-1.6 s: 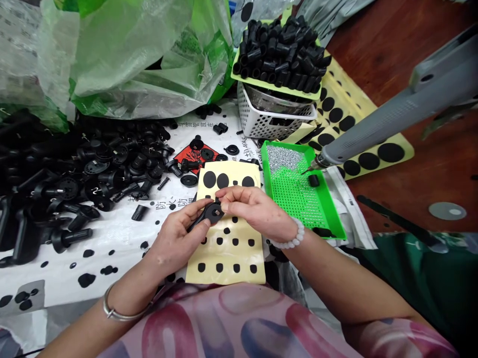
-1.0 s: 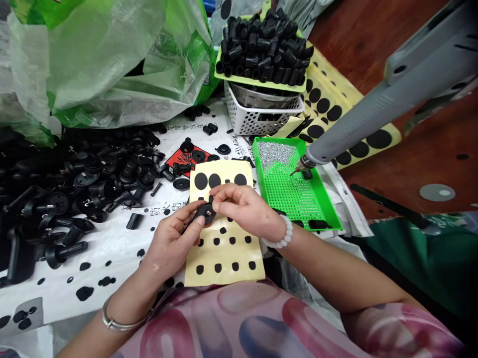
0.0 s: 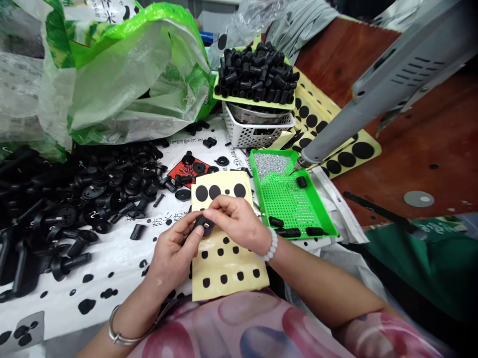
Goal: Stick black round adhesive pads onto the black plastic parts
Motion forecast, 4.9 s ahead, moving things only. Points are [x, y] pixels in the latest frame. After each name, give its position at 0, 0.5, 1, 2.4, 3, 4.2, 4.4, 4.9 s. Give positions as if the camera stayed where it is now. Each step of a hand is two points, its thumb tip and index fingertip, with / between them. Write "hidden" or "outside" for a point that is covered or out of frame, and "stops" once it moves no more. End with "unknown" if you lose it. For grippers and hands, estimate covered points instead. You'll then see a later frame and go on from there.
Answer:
black plastic handle with round head: [202, 225] [199, 224] [208, 235] [158, 245] stops
black round adhesive pad: [205, 223] [201, 220] [210, 234] hidden hidden hidden hidden hidden
black round adhesive pad: hidden hidden hidden [216, 214] [223, 213] [238, 227] [236, 231] [251, 225]
left hand: [205, 227]/[204, 214] [200, 221]/[202, 213] [201, 232]/[206, 220] [215, 229]/[210, 206] [208, 227]/[207, 206] [215, 230]/[220, 208] [213, 230]/[225, 209] [212, 221]/[219, 208]
right hand: [205, 209]/[210, 217] [203, 226]/[205, 215] [202, 216]/[213, 224] [220, 210]/[220, 215] [232, 212]/[231, 214] [249, 238]/[244, 237] [247, 241]/[243, 239] [264, 233]/[263, 234]

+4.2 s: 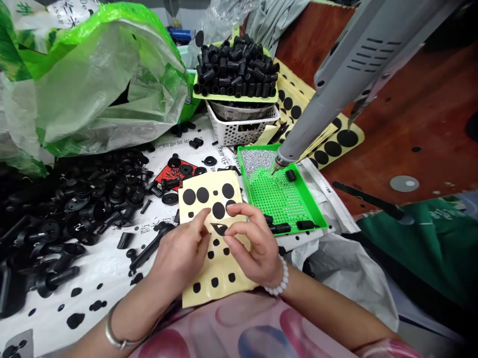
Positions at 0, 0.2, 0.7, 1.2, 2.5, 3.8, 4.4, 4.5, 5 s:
black plastic handle with round head: hidden hidden hidden hidden [100, 190] [199, 226] stops
black round adhesive pad: [220, 229] [219, 233] [233, 225] [205, 239] [202, 191] [205, 220] [203, 218] stops
left hand: [202, 232]/[208, 209] [201, 232]/[213, 210] [198, 223]/[205, 210] [205, 244]/[208, 239] [85, 202]/[79, 189] [201, 231]/[197, 203] stops
right hand: [231, 239]/[226, 238] [230, 242]/[225, 241] [247, 232]/[244, 234] [216, 235]/[215, 238] [213, 224]/[215, 196] [214, 210]/[218, 214] [211, 209]/[214, 213] stops

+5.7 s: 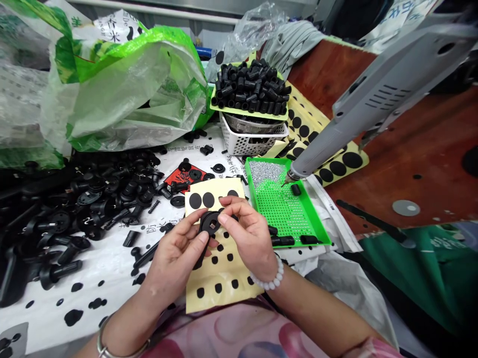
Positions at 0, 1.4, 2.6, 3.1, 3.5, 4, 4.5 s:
black plastic handle with round head: [207, 232] [203, 237] [201, 240] [197, 237] [152, 234] stops
black round adhesive pad: [211, 223] [208, 224] [207, 226] [199, 232] hidden hidden hidden
left hand: [213, 229]/[207, 209] [206, 225]/[206, 215] [194, 222]/[204, 216] [194, 238]/[200, 223] [161, 248]/[154, 217] [174, 245]/[161, 210] [223, 243]/[216, 213]
right hand: [221, 215]/[222, 219] [217, 225]/[217, 229] [217, 220]/[217, 225] [195, 234]/[201, 222] [218, 222]/[215, 218] [234, 213]/[231, 212] [228, 210]/[230, 214]

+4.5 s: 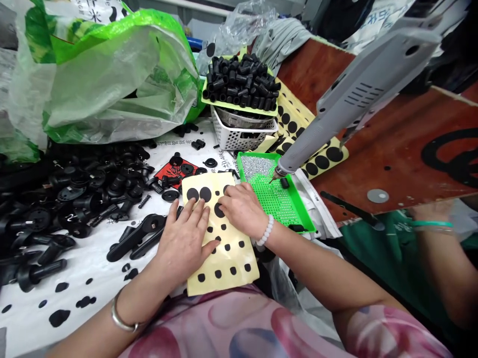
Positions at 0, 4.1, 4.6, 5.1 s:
left hand: [217, 236]/[210, 207] outside outside outside

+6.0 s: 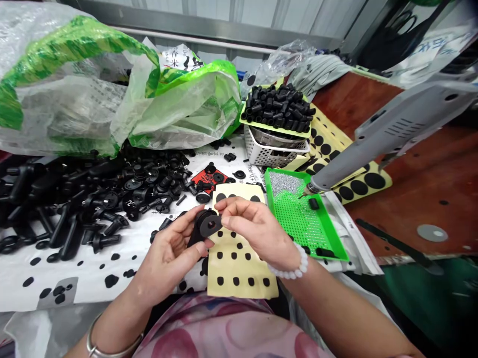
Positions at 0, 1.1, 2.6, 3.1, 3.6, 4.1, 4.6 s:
black plastic handle with round head: [202, 229] [206, 228] [206, 229] [206, 228] [206, 227] [211, 233] [218, 231]
black round adhesive pad: [211, 225] [212, 225] [209, 221] [209, 220] [209, 219] [218, 219] [223, 219]
left hand: [208, 240]/[205, 206] [211, 233]/[210, 210] [212, 224]/[208, 212] [212, 219]/[208, 212] [212, 217]/[210, 210] [214, 218]/[215, 208] [217, 211]/[223, 209]
right hand: [222, 219]/[225, 226] [222, 220]/[224, 227] [222, 217]/[223, 223] [220, 218]/[221, 225] [217, 216]/[223, 211] [221, 209]/[225, 214] [219, 226]/[226, 217]

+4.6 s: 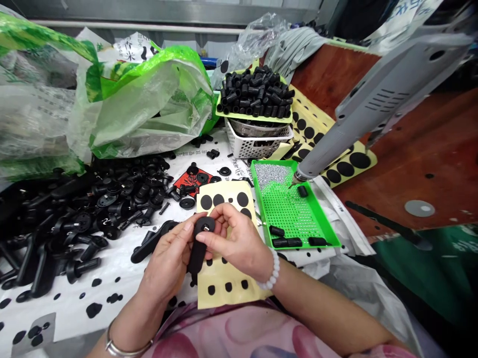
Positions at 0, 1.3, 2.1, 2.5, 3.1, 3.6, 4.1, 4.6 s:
black plastic handle with round head: [200, 242] [221, 229] [226, 212] [241, 212] [233, 222] [232, 222] [238, 225] [238, 225]
black round adhesive pad: [205, 227] [223, 228] [232, 229] [242, 228] [235, 239] [234, 239] [240, 242] [240, 242]
left hand: [195, 221]/[205, 214] [212, 222]/[210, 205] [229, 203]/[234, 204] [235, 221]/[235, 203] [237, 243]/[237, 212] [237, 247]/[235, 214] [240, 253]/[240, 217] [240, 251]/[237, 215]
right hand: [199, 236]/[207, 224] [220, 239]/[217, 220] [240, 242]/[244, 221] [245, 236]/[244, 219] [251, 236]/[239, 225] [249, 238]/[235, 229] [250, 238]/[245, 236] [256, 242]/[247, 230]

